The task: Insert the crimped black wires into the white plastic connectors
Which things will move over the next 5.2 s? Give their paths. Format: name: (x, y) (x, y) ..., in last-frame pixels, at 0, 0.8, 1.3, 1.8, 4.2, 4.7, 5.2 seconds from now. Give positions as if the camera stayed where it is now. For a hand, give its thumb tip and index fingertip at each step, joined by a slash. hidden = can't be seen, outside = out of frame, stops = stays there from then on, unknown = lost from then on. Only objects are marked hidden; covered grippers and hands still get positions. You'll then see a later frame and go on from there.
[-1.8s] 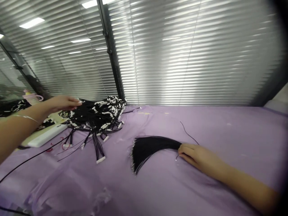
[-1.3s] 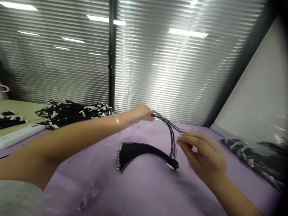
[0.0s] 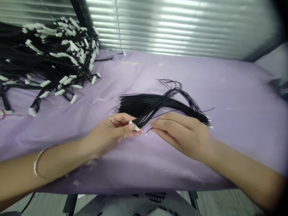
bundle of crimped black wires with red band: (160, 101) (160, 101) (160, 101) (160, 101) hidden (181, 154) (181, 154)
black wire harness with white connectors: (166, 96) (165, 101) (167, 103) (167, 104) hidden hidden (184, 84)
single crimped black wire: (178, 111) (178, 110) (182, 116) (183, 118) hidden hidden (152, 109)
left hand: (137, 124)/(136, 122) (133, 121)/(134, 116) (136, 124)/(138, 120) (135, 124)/(134, 123) unknown
right hand: (159, 129)/(152, 126) (143, 123)/(143, 125) (143, 124)/(144, 127) (142, 123)/(142, 124) unknown

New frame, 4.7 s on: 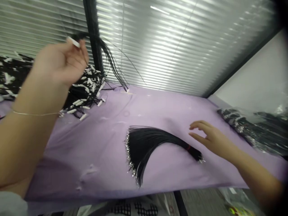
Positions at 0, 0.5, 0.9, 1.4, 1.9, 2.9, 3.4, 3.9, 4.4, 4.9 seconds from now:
black wire harness with white connectors: hidden (158, 111) (195, 84) (156, 109) (156, 118) (151, 118) (151, 118) (155, 117) (155, 119) (155, 120)
single crimped black wire: hidden (144, 123) (157, 128) hidden hidden hidden hidden hidden hidden hidden
right hand: (189, 134)/(188, 131) (145, 130)/(140, 115) (193, 71)/(185, 82) (147, 120)/(145, 104) (160, 105)/(161, 106) (136, 137)/(136, 140) (138, 134)/(137, 136) (141, 128)/(139, 131) (142, 131)/(141, 134) (143, 132)/(146, 137)

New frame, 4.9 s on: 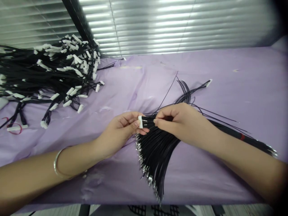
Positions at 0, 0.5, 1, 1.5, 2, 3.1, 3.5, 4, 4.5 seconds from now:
right hand: (158, 123)/(164, 131) (157, 121)/(163, 129) (158, 122)/(160, 129) (156, 121)/(159, 129) (158, 123)/(157, 129) (155, 121)/(156, 127) (155, 119)/(157, 126) (156, 123)/(157, 129) (157, 124)/(159, 129)

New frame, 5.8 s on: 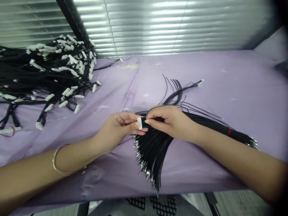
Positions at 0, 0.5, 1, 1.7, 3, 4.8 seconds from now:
left hand: (143, 124)/(143, 120) (144, 126)/(144, 123) (137, 113)/(137, 110) (139, 116)/(140, 113) (140, 118)/(140, 112) unknown
right hand: (147, 122)/(149, 127) (146, 123)/(150, 129) (152, 121)/(152, 119) (151, 117)/(152, 120) (145, 122)/(143, 120) (150, 57)/(147, 65)

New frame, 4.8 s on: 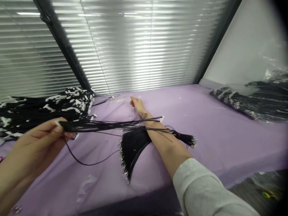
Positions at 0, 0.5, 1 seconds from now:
right hand: (130, 97)/(129, 101) (129, 100)/(129, 104) (124, 108)/(127, 110)

